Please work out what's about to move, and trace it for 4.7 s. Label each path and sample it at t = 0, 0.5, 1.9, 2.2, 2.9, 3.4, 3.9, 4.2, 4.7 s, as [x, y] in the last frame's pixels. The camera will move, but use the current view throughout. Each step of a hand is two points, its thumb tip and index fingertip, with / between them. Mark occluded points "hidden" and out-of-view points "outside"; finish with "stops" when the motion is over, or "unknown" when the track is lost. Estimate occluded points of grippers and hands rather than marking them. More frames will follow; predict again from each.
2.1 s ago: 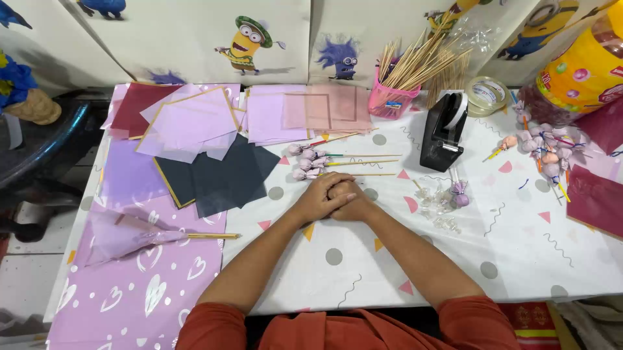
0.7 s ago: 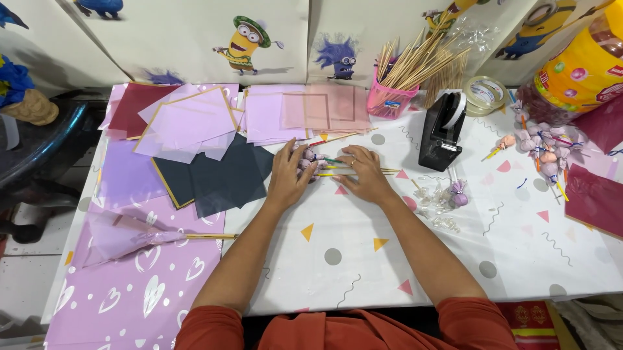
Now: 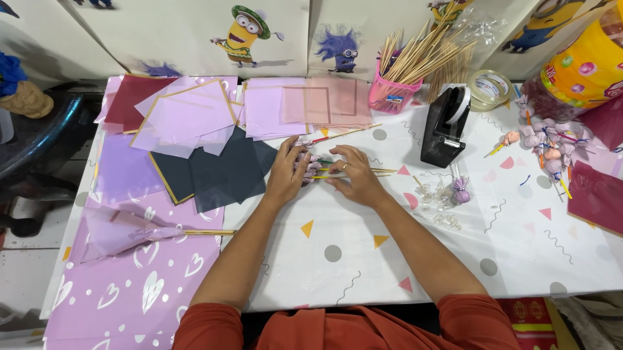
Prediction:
lollipop with yellow stem on a skewer: [324, 177] [328, 172] [331, 172] [334, 168] [332, 161] stops
left hand: [308, 153]/[308, 152] [327, 174]/[323, 160] [322, 174]/[328, 175] [324, 171]/[331, 170] [327, 166]/[330, 168] stops
right hand: [327, 180]/[330, 173] [331, 170]/[334, 169] [337, 169]/[341, 175] [336, 164]/[347, 169] [455, 133]/[456, 135] [462, 136]/[459, 141] [456, 147]/[456, 153] [457, 152]/[457, 157] [453, 155]/[454, 160]

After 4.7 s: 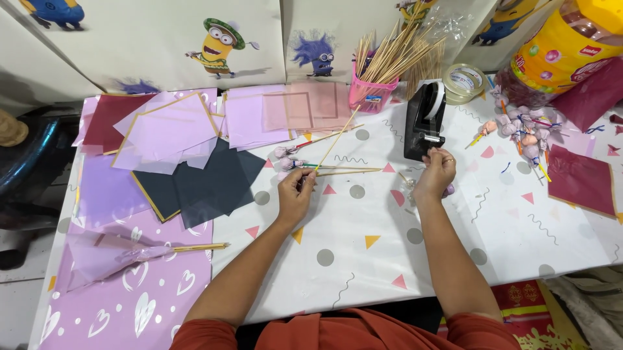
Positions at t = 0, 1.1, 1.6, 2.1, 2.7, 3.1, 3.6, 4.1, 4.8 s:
lollipop with yellow stem on a skewer: [318, 167] [325, 173] [329, 177] [334, 176] [333, 176] [338, 183] [341, 192] [334, 178] [332, 180]
left hand: [313, 171]/[317, 174] [321, 178]/[325, 173] [324, 182]/[327, 176] [324, 183]/[332, 175] [324, 181]/[330, 174] [332, 189]/[336, 186] [337, 195]/[338, 194] [324, 183]/[327, 185] [325, 183]/[328, 178]
right hand: [434, 150]/[435, 155] [337, 177]/[338, 178] [333, 173]/[337, 179] [341, 175]/[341, 183] [338, 178]/[338, 178] [344, 171]/[342, 175] [338, 183]/[341, 159] [352, 174]/[342, 176] [337, 181]/[335, 182]

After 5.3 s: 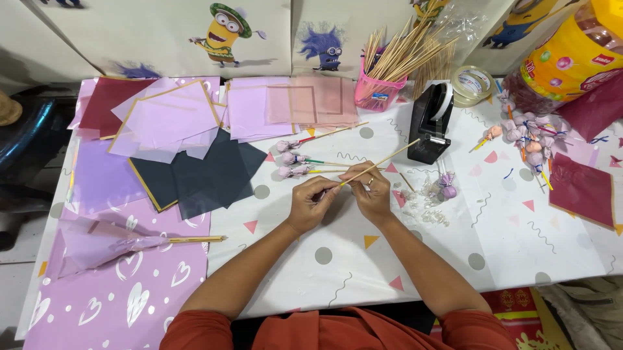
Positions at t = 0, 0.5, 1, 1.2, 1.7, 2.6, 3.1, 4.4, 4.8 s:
lollipop with yellow stem on a skewer: [342, 185] [344, 185] [338, 178] [337, 177] [344, 183] [350, 178] [356, 174] [319, 159] [319, 164]
left hand: [338, 187]/[341, 186] [336, 189]/[339, 185] [329, 181]/[335, 177] [331, 181]/[332, 177] [338, 186]/[342, 189] [342, 184]/[345, 175] [340, 187]/[340, 172] [302, 159]/[311, 158] [302, 159]/[306, 153]
right hand: [345, 176]/[340, 177] [350, 174]/[343, 163] [342, 182]/[342, 180] [342, 178]/[340, 179] [345, 178]/[343, 173] [358, 171]/[355, 162] [363, 165]/[364, 171] [347, 166]/[348, 150] [343, 172]/[341, 170]

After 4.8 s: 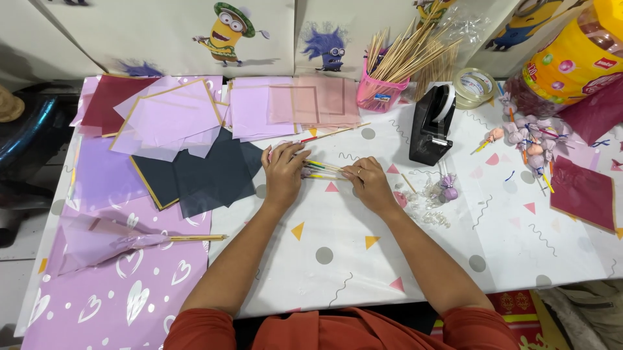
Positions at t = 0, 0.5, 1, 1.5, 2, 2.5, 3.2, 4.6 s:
lollipop with yellow stem on a skewer: [321, 164] [328, 151] [322, 165] [320, 165] [323, 167] [324, 166] [332, 172] [341, 170]
lollipop with yellow stem on a skewer: [319, 177] [320, 184] [320, 184] [320, 184] [320, 184] [321, 179] [332, 178] [341, 178]
lollipop with red stem on a skewer: [310, 139] [310, 139] [310, 139] [310, 139] [310, 139] [314, 159] hidden hidden
left hand: [304, 159]/[309, 153] [282, 152]/[276, 134] [277, 154]/[276, 135] [278, 155]/[282, 139] [313, 161]/[305, 142] [314, 163]/[306, 155] [341, 186]/[333, 163] [341, 184]/[337, 163]
right hand: [345, 173]/[343, 171] [355, 167]/[353, 166] [350, 173]/[349, 175] [353, 170]/[347, 169] [344, 173]/[341, 170] [337, 188]/[341, 162] [344, 180]/[344, 171] [507, 139]/[525, 133]

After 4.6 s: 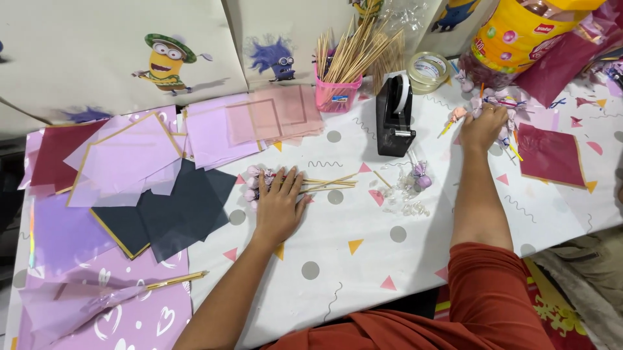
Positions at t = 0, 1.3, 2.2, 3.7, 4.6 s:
lollipop with yellow stem on a skewer: [310, 181] hidden [285, 182] stops
lollipop with yellow stem on a skewer: [310, 190] hidden [282, 201] stops
lollipop with orange stem: [478, 105] [293, 182] [310, 205] stops
left hand: [311, 195]/[303, 175] [299, 200]/[291, 173] [313, 204]/[315, 212] [313, 202]/[316, 209] [311, 200]/[316, 206]
right hand: [469, 116]/[483, 107] [296, 202]/[299, 182] [416, 130]/[418, 127] [410, 137]/[412, 143] [398, 146]/[398, 150]

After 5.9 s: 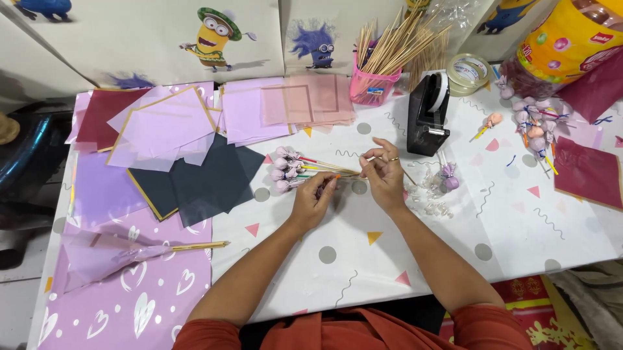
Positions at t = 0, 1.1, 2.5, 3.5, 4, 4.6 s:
lollipop with orange stem: [331, 180] [336, 175] [329, 181] [337, 179] [343, 182] [345, 183]
bare bamboo skewer: hidden [389, 38] [366, 164] [387, 161] stops
left hand: [333, 180]/[337, 178] [337, 179]/[341, 173] [335, 179]/[337, 175] [338, 179]/[341, 176] [343, 184]/[346, 181] [345, 186]/[348, 182]
right hand: [365, 160]/[375, 141] [379, 53]/[396, 32] [373, 169]/[385, 139] [379, 159]/[392, 136] [378, 158]/[386, 136] [375, 160]/[387, 137]

